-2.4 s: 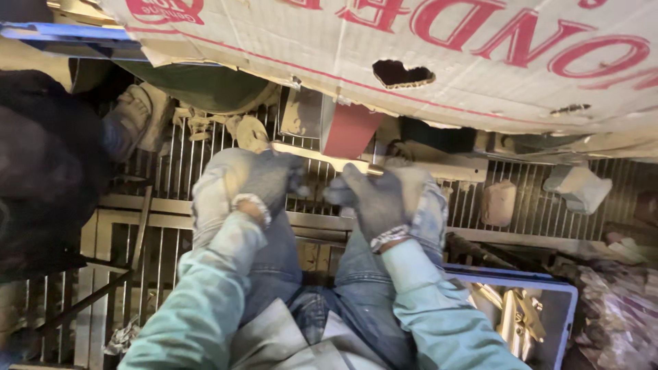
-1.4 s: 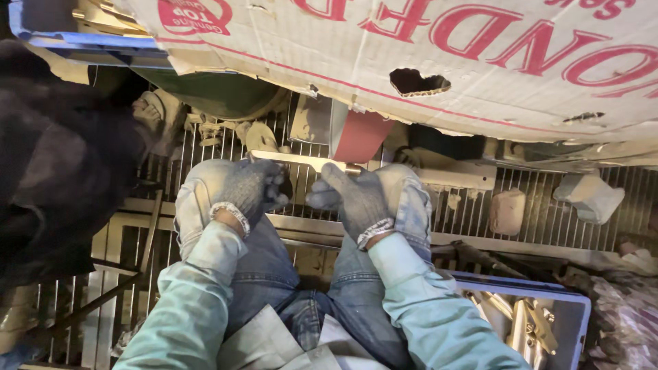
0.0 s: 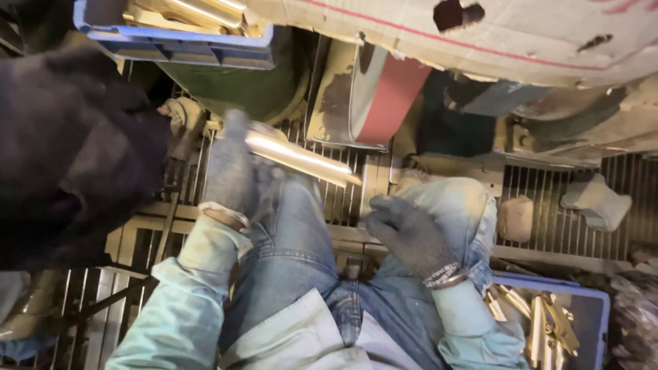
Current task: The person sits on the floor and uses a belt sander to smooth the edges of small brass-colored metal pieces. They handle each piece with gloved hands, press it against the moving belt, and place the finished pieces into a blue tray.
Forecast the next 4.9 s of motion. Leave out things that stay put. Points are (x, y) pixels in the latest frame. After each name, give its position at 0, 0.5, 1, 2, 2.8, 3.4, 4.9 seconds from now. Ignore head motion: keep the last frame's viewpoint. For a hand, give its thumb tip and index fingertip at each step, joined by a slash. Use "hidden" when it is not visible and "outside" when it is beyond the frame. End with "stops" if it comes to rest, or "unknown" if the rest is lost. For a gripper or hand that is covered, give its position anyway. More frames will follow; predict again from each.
brass handle piece: hidden hidden hidden (567, 300) (406, 189) (349, 153) (425, 191)
small whitish cloth pad: (263, 132) (210, 69) (334, 185) (380, 218) (347, 172) hidden (367, 170)
left hand: (238, 116)/(264, 134) (203, 64)/(216, 63) (337, 190)/(344, 185) (391, 227)/(393, 223) (371, 196)/(369, 188) (320, 156)/(324, 159) (390, 195)/(391, 185)
right hand: (370, 224)/(372, 206) (359, 214)/(360, 200) (505, 253)/(515, 244) (620, 325)/(601, 306) (425, 205)/(426, 186) (365, 167)/(376, 155) (442, 215)/(448, 190)

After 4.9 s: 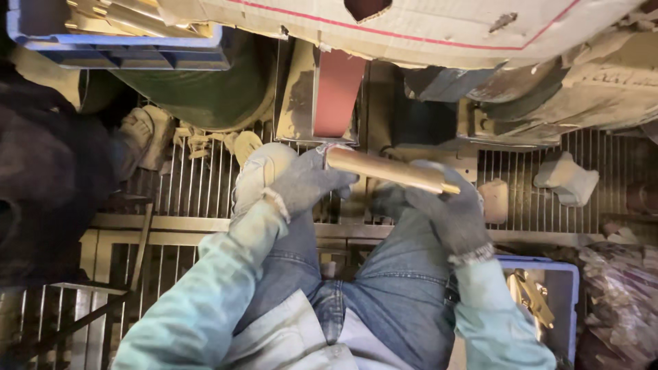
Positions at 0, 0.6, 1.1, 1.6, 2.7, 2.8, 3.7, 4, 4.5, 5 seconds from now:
brass handle piece: (390, 171) (296, 135) (320, 140) (348, 143) (378, 144) (374, 143) (339, 142) (371, 145) (287, 140) (371, 143)
left hand: (354, 177)/(356, 167) (267, 139)/(265, 138) (293, 146)/(296, 151) (319, 153)/(322, 158) (348, 146)/(348, 153) (344, 145)/(343, 149) (313, 151)/(314, 161) (341, 147)/(342, 153) (263, 148)/(262, 154) (342, 150)/(344, 157)
right hand: (409, 194)/(415, 167) (314, 141)/(311, 149) (342, 147)/(348, 143) (367, 151)/(364, 151) (394, 156)/(390, 154) (393, 155)/(388, 154) (360, 147)/(354, 148) (391, 153)/(382, 154) (306, 142)/(306, 150) (389, 151)/(381, 156)

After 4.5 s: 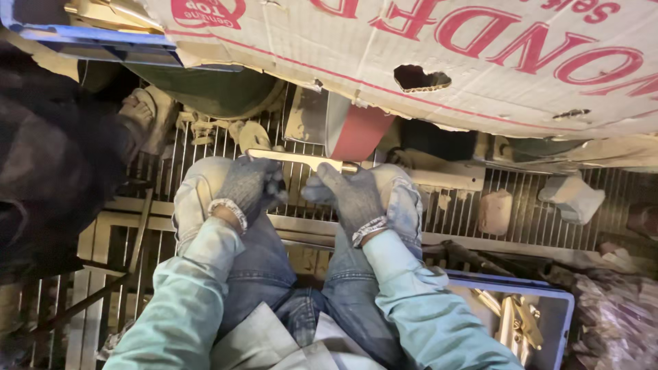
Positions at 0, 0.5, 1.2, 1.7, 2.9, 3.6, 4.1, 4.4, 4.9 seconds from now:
brass handle piece: (302, 159) (386, 169) (304, 160) (379, 170) (353, 164) (384, 238) (276, 204) (148, 76) hidden
small whitish cloth pad: hidden hidden hidden hidden hidden (329, 220) (229, 186) (131, 128) (306, 190)
left hand: (277, 164)/(275, 170) (354, 170)/(356, 176) (279, 162)/(276, 164) (347, 163)/(348, 168) (323, 166)/(327, 175) (332, 214)/(348, 227) (207, 174)/(238, 191) (83, 103)/(122, 99) (298, 194)/(307, 196)
right hand: (323, 166)/(320, 170) (405, 182)/(395, 184) (325, 166)/(321, 174) (396, 180)/(387, 186) (375, 172)/(367, 176) (398, 262)/(409, 225) (349, 255)/(352, 231) (341, 243)/(343, 222) (349, 246)/(351, 226)

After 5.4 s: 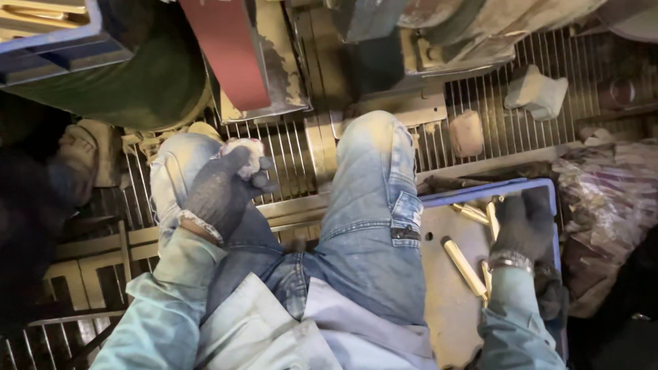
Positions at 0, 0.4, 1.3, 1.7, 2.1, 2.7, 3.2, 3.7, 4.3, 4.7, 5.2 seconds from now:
brass handle piece: (465, 267) (454, 253) (290, 218) (297, 125) (288, 98) (215, 110) (265, 104) (329, 133) (303, 98) (256, 99) (216, 107)
small whitish cloth pad: (244, 155) (248, 158) (237, 135) (231, 124) hidden hidden hidden (265, 117) hidden hidden hidden
left hand: (245, 152)/(256, 151) (246, 152)/(258, 154) (238, 161)/(262, 183) (259, 132)/(270, 137) (268, 115)/(271, 119) (190, 125)/(190, 129) (243, 117)/(241, 119) (290, 150)/(293, 127) (277, 111)/(280, 117) (232, 114)/(235, 116) (192, 123)/(195, 128)
right hand: (511, 196)/(516, 190) (443, 250)/(453, 241) (300, 206)/(276, 205) (333, 143)/(333, 115) (314, 107)/(316, 103) (235, 112)/(239, 115) (289, 107)/(294, 100) (359, 158)/(361, 120) (328, 110)/(327, 110) (277, 107)/(279, 107) (235, 111)/(240, 109)

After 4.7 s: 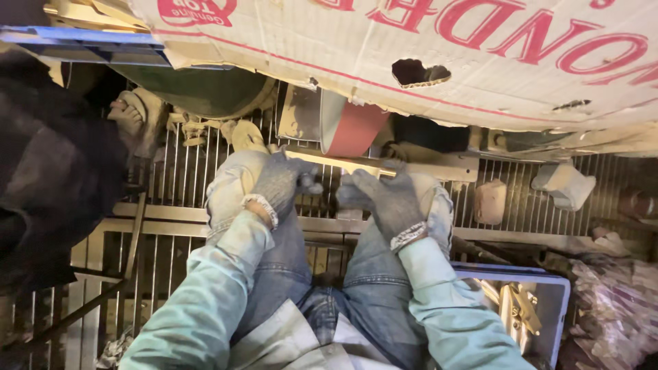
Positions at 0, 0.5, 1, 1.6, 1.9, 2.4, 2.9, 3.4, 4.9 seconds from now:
brass handle piece: (340, 163) (301, 160) (387, 172) (300, 163) (334, 166) (375, 174) (309, 165) (396, 175) (351, 169)
left hand: (309, 164)/(310, 166) (271, 165)/(273, 170) (354, 172)/(354, 178) (272, 168)/(272, 175) (308, 172)/(308, 175) (348, 175)/(345, 180) (281, 174)/(281, 182) (365, 174)/(363, 180) (321, 169)/(325, 177)
right hand: (358, 177)/(355, 172) (320, 170)/(319, 164) (404, 191)/(401, 181) (320, 170)/(316, 172) (356, 176)/(353, 174) (395, 186)/(389, 183) (332, 172)/(330, 168) (416, 189)/(409, 184) (374, 177)/(366, 182)

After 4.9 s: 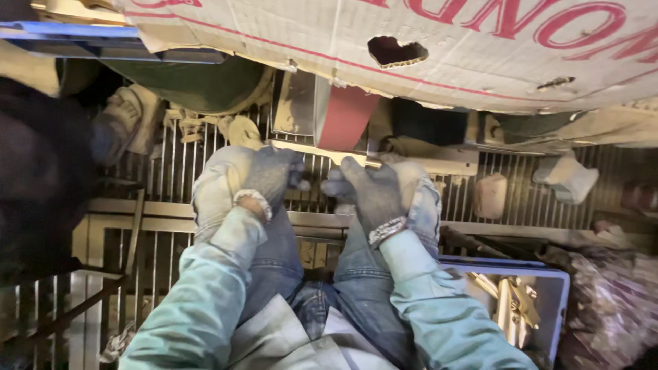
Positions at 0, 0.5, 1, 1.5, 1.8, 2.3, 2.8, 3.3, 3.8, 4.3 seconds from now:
brass handle piece: (326, 154) (307, 154) (356, 158) (283, 153) (336, 156) (338, 158) (292, 150) (364, 160) (381, 243) (360, 252)
small whitish cloth pad: hidden hidden hidden hidden hidden hidden hidden hidden (322, 221) (300, 230)
left hand: (296, 155)/(301, 163) (277, 160)/(282, 167) (327, 168)/(329, 175) (257, 157)/(257, 163) (308, 159)/(311, 164) (306, 165)/(308, 168) (263, 156)/(265, 160) (333, 160)/(333, 170) (339, 258)/(348, 227) (322, 273)/(326, 227)
right hand: (347, 161)/(342, 167) (327, 163)/(324, 170) (375, 166)/(369, 168) (304, 159)/(301, 166) (355, 166)/(350, 166) (357, 165)/(351, 168) (313, 154)/(308, 164) (386, 170)/(378, 174) (404, 275)/(413, 231) (383, 275)/(390, 232)

